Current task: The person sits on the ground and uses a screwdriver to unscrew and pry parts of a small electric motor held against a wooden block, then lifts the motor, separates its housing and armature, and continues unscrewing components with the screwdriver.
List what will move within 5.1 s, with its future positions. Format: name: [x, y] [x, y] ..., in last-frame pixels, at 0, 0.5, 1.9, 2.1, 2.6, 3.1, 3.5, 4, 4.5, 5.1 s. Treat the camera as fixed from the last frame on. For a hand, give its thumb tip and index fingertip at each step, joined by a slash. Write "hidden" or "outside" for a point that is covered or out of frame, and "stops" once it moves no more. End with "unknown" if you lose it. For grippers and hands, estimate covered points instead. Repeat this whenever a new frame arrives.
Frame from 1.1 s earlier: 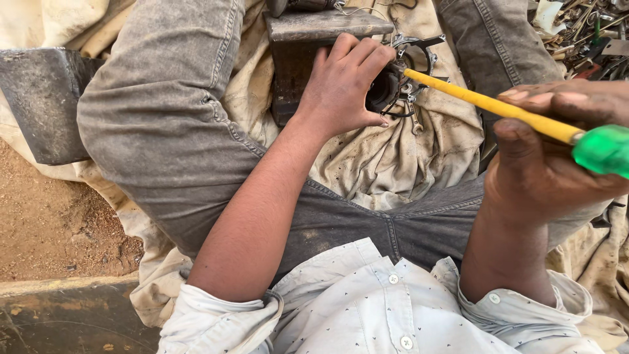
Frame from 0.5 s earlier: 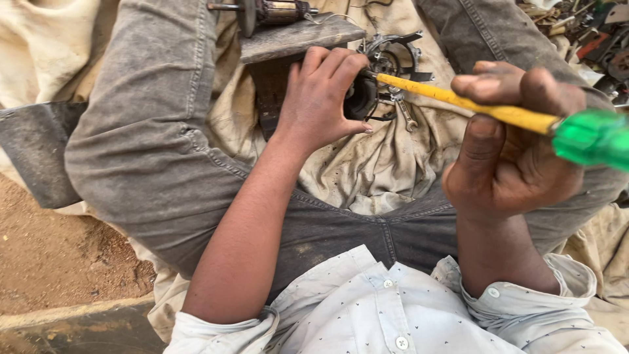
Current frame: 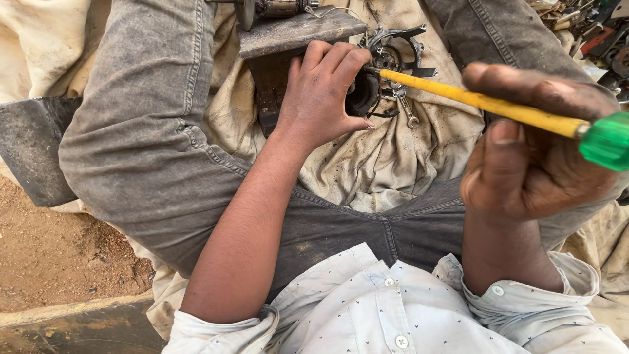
yellow screwdriver with green handle: [506, 110] [506, 84] [494, 80] [496, 72] [466, 37] [512, 33] [414, 42] [394, 45] [395, 52] [495, 45]
left hand: [373, 130]/[368, 56] [377, 130]/[372, 54] [377, 130]/[372, 55] [376, 130]/[372, 56] [374, 130]/[372, 56] [374, 132]/[375, 60] [375, 128]/[374, 60] [369, 127]/[371, 50] [356, 109]/[380, 50] [373, 121]/[377, 48]
right hand: [487, 115]/[558, 88] [532, 100]/[593, 65] [547, 99]/[551, 67] [554, 97]/[550, 67] [429, 100]/[484, 45] [473, 42]/[489, 21] [403, 54]/[407, 47] [357, 77]/[379, 56] [374, 65]/[382, 62] [464, 34]/[475, 29]

